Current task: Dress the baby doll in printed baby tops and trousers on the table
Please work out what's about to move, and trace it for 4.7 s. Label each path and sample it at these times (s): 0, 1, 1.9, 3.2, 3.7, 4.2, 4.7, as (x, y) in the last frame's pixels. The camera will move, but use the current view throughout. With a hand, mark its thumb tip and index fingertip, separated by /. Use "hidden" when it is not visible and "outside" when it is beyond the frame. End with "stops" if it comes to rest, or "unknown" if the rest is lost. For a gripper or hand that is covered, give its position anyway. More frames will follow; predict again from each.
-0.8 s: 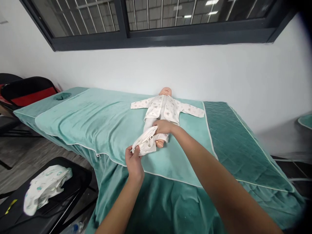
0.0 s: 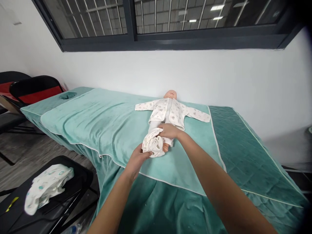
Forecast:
white printed baby trousers: (156, 142) (156, 137) (158, 135) stops
left hand: (153, 151)/(153, 142) (148, 128)/(148, 126) (149, 126)/(151, 122) (134, 109)/(133, 111) (136, 116)/(135, 114) (150, 119)/(149, 123) (150, 120)/(149, 122)
right hand: (156, 135)/(159, 135) (157, 134)/(156, 132) (158, 129)/(158, 128) (202, 122)/(206, 123) (199, 130)/(202, 129) (176, 128)/(177, 129) (175, 128)/(176, 130)

